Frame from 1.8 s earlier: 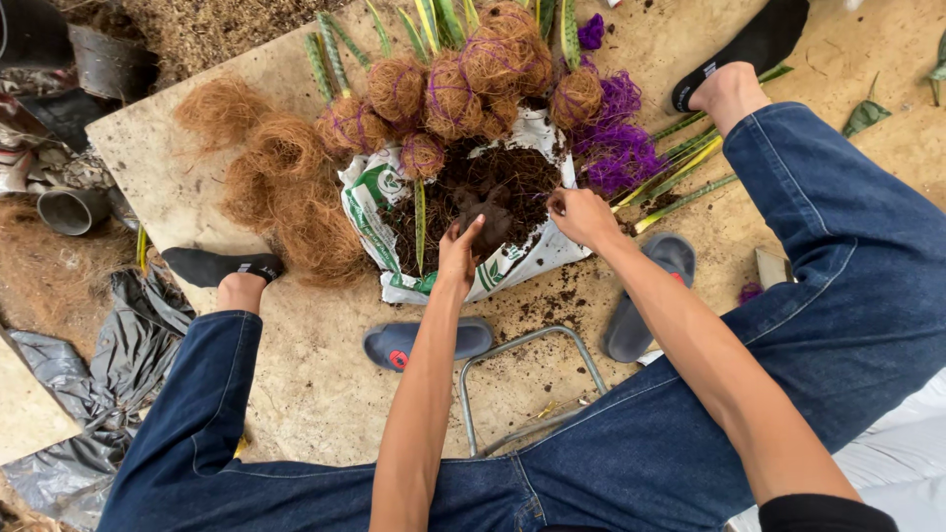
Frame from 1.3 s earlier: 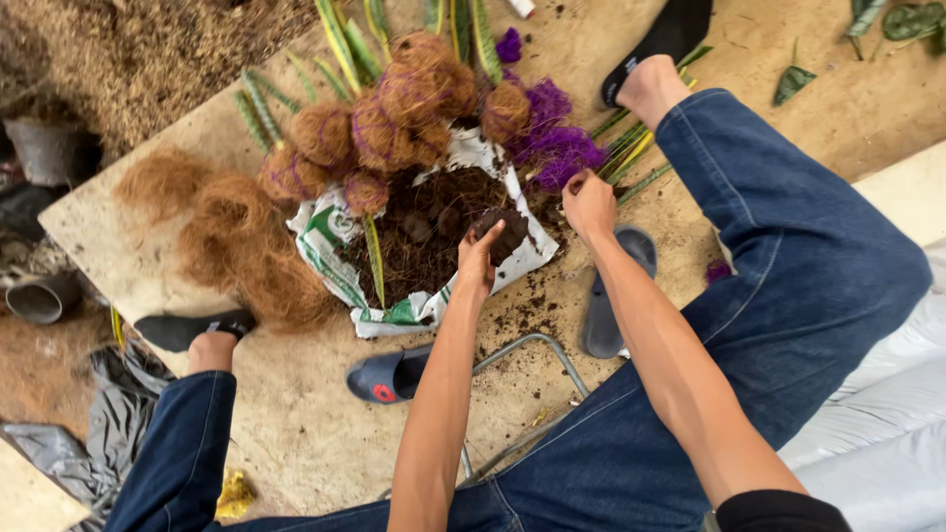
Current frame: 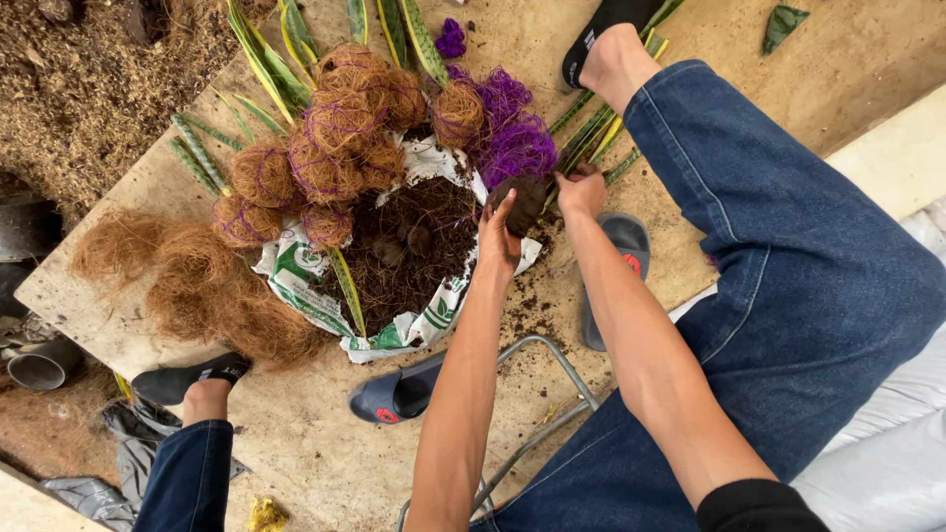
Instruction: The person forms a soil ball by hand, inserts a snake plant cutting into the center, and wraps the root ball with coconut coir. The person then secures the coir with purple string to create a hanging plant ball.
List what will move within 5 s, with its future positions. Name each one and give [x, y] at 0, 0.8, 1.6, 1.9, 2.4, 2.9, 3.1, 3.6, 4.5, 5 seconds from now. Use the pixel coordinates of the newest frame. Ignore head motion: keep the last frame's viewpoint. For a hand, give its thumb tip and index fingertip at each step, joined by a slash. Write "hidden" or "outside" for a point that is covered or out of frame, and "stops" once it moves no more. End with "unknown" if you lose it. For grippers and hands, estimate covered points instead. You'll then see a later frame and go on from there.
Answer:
dark soil ball: [519, 204] [522, 213] [515, 217] [506, 205] [489, 196] [515, 208] [506, 208] [451, 188] [347, 246] [315, 240]
snake plant cutting: hidden hidden hidden hidden hidden [576, 115] [573, 112] [497, 112] [284, 203] [246, 222]
loose tangle of purple string: [519, 152] [519, 152] [519, 152] [519, 152] [519, 152] [519, 152] [511, 147] [476, 135] [360, 235] [379, 243]
left hand: [516, 185]/[505, 176] [524, 199]/[504, 191] [516, 201]/[490, 201] [505, 192]/[486, 180] [489, 185]/[470, 178] [513, 197]/[488, 194] [503, 190]/[484, 189] [416, 178]/[428, 178] [323, 240]/[326, 211] [273, 261]/[266, 214]
right hand: [555, 163]/[581, 157] [560, 163]/[570, 156] [540, 143]/[566, 111] [545, 150]/[574, 147] [554, 143]/[563, 124] [549, 151]/[554, 154] [556, 134]/[564, 145] [469, 116]/[474, 126] [332, 212]/[327, 172] [315, 214]/[322, 200]

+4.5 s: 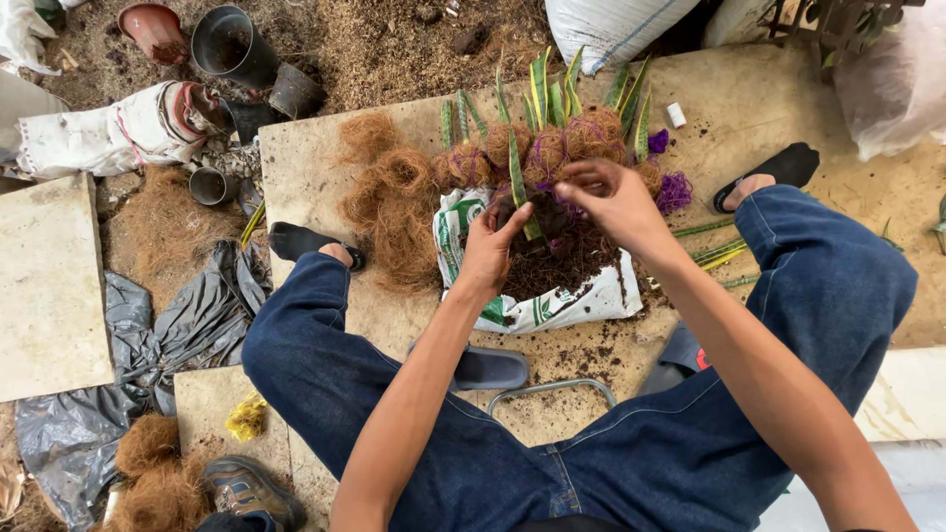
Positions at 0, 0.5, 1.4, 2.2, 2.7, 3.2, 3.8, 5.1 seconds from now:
dark soil ball: [529, 225] [529, 202] [534, 212] [555, 220] [534, 203] [531, 214] [523, 221] [542, 229]
snake plant cutting: [516, 174] [501, 166] [511, 127] [532, 131] [481, 125] [461, 149] [440, 132] [466, 147]
loose tangle of purple string: [562, 214] [549, 237] [549, 237] [549, 237] [549, 237] hidden hidden hidden
left hand: [527, 208]/[528, 198] [510, 192]/[516, 168] [539, 200]/[537, 170] [535, 199]/[563, 189] [485, 172]/[528, 155] [479, 166]/[520, 162] [470, 161]/[513, 166] [511, 174]/[528, 176]
right hand: [561, 188]/[564, 169] [550, 183]/[537, 188] [548, 169]/[524, 188] [583, 168]/[544, 194] [564, 158]/[537, 164] [558, 184]/[525, 179] [507, 240]/[531, 222] [580, 178]/[524, 197]

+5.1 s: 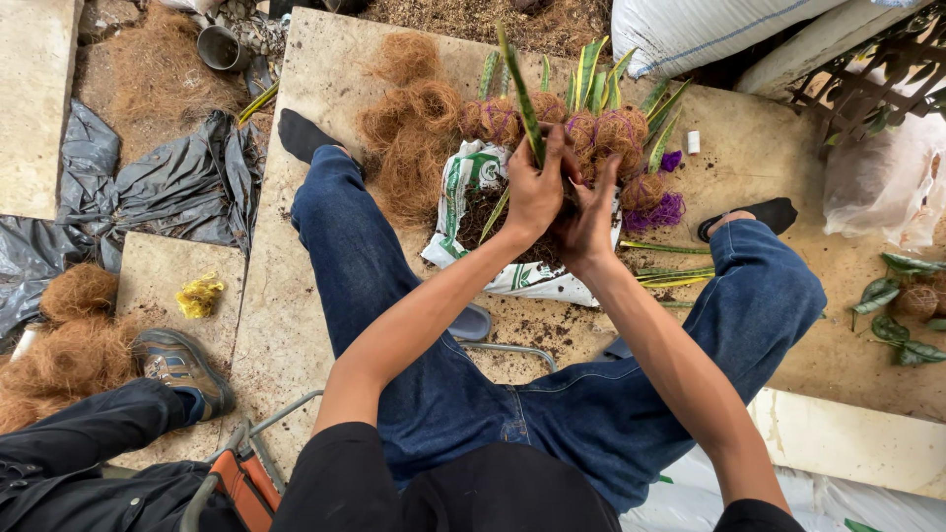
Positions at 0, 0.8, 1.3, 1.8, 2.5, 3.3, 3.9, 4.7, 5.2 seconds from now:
dark soil ball: [563, 199] [556, 181] [569, 209] [572, 205] [570, 203] [567, 197] [566, 187] [572, 190] [571, 205]
snake plant cutting: [522, 96] [485, 96] [532, 120] [569, 152] [574, 128] [551, 95] [584, 89] [610, 84] [622, 189]
left hand: [560, 136]/[570, 145] [527, 120]/[552, 142] [571, 157]/[578, 173] [529, 157]/[588, 147] [550, 162]/[598, 169] [562, 148]/[571, 131] [561, 140]/[570, 116] [552, 146]/[569, 137] [559, 151]/[571, 118]
right hand: [616, 163]/[551, 166] [615, 163]/[552, 188] [613, 169]/[561, 174] [623, 162]/[556, 163] [598, 169]/[563, 170] [588, 165]/[574, 156] [570, 178]/[574, 152] [597, 170]/[574, 153] [578, 159]/[551, 167]

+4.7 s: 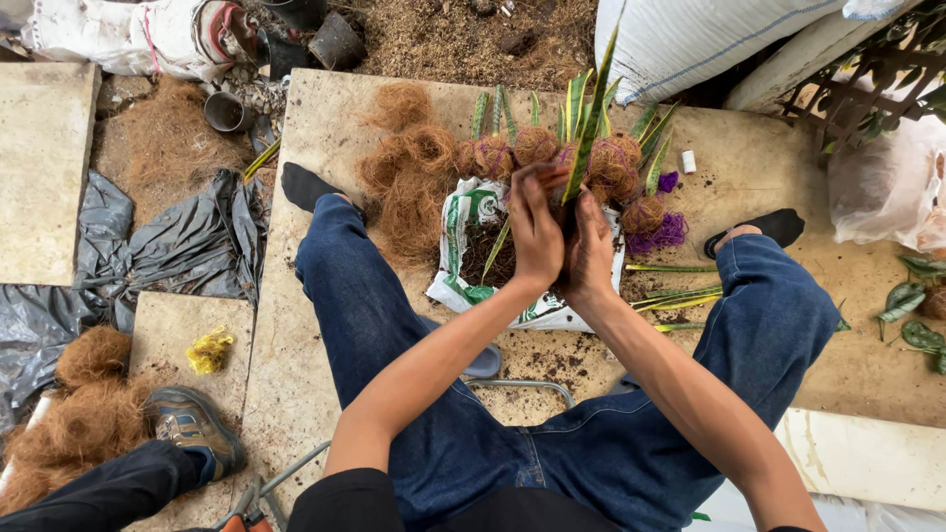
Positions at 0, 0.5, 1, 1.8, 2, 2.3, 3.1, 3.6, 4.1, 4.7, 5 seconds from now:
dark soil ball: [566, 222] [567, 237] [573, 228] [590, 214] [593, 216] [584, 218] [585, 209] [569, 229] [575, 235] [571, 228] [574, 224]
snake plant cutting: [593, 118] [615, 218] [510, 226] [522, 179] [526, 185] [528, 186] [656, 171] [531, 174] [601, 172] [590, 186] [607, 141]
left hand: [542, 181]/[558, 171] [549, 186]/[558, 154] [547, 162]/[578, 167] [593, 195]/[597, 178] [591, 201]/[589, 175] [586, 199]/[588, 179] [606, 209]/[596, 162] [557, 195]/[565, 201] [564, 204]/[583, 216] [568, 194]/[563, 176] [561, 187]/[560, 171]
right hand: [588, 201]/[565, 186] [569, 192]/[544, 200] [595, 174]/[547, 186] [623, 163]/[573, 178] [625, 169]/[581, 182] [614, 172]/[570, 193] [658, 162]/[574, 166] [590, 182]/[550, 201] [594, 180]/[542, 198] [588, 193]/[546, 200] [611, 201]/[544, 196]

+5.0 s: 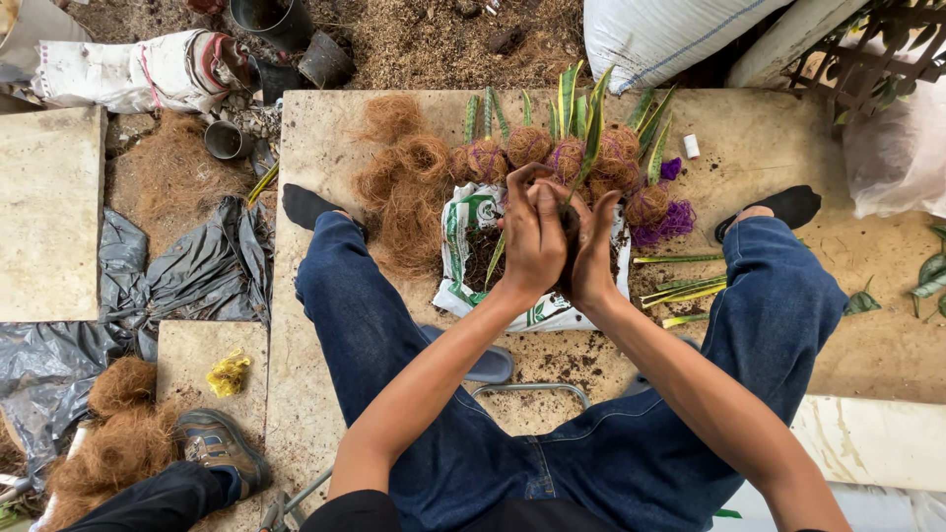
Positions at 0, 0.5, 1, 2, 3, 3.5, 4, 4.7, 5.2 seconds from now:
dark soil ball: [566, 225] [556, 230] [558, 228] [568, 221] [554, 219] [566, 217] [559, 210] [550, 212] [566, 219]
snake plant cutting: [593, 136] [503, 144] [503, 167] [524, 189] [556, 140] [610, 196] [557, 200] [520, 240] [637, 176]
left hand: [548, 188]/[547, 171] [534, 191]/[545, 185] [523, 194]/[540, 179] [572, 197]/[576, 162] [522, 187]/[549, 158] [553, 186]/[571, 161] [532, 170]/[565, 170] [527, 184]/[555, 164] [552, 179]/[547, 144]
right hand: [602, 198]/[534, 198] [570, 201]/[543, 187] [584, 187]/[528, 199] [586, 180]/[559, 187] [582, 178]/[531, 196] [582, 179]/[549, 188] [600, 175]/[549, 189] [562, 186]/[531, 196] [586, 174]/[531, 196]

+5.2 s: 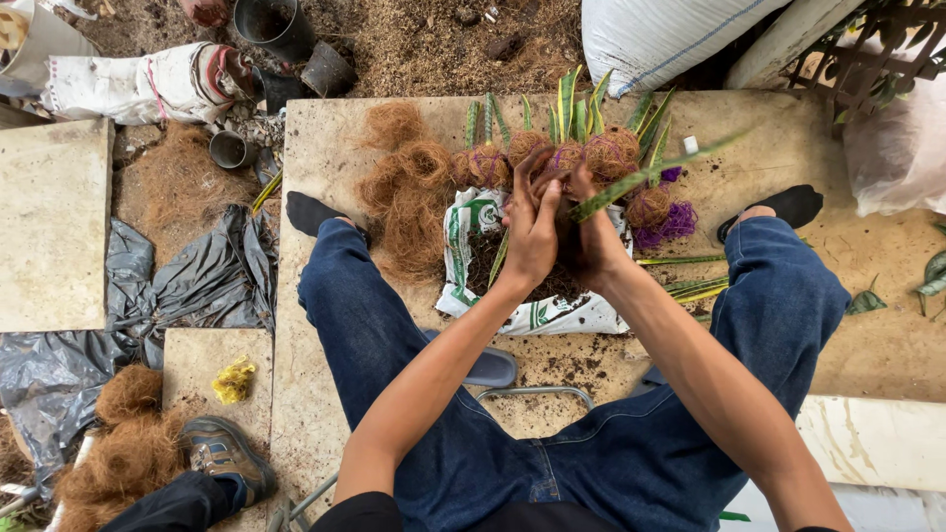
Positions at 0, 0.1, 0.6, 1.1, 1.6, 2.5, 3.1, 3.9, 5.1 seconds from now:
dark soil ball: [566, 222] [562, 220] [563, 219] [561, 220] [569, 220] [525, 205] [549, 203] [529, 232] [527, 265]
snake plant cutting: [636, 179] [630, 202] [629, 201] [642, 210] [626, 192] [478, 158] [555, 122] [511, 159] [512, 219]
left hand: [552, 183]/[546, 148] [552, 188]/[546, 148] [531, 204]/[581, 167] [520, 185]/[570, 151] [545, 190]/[574, 160] [472, 176]/[530, 177] [518, 178]/[544, 176] [508, 201]/[531, 200] [527, 250]/[523, 246]
right hand: [585, 178]/[531, 200] [571, 175]/[534, 191] [590, 188]/[550, 186] [595, 174]/[543, 190] [596, 180]/[544, 191] [594, 170]/[573, 177] [550, 205]/[556, 179] [542, 218]/[541, 215] [547, 258]/[538, 250]

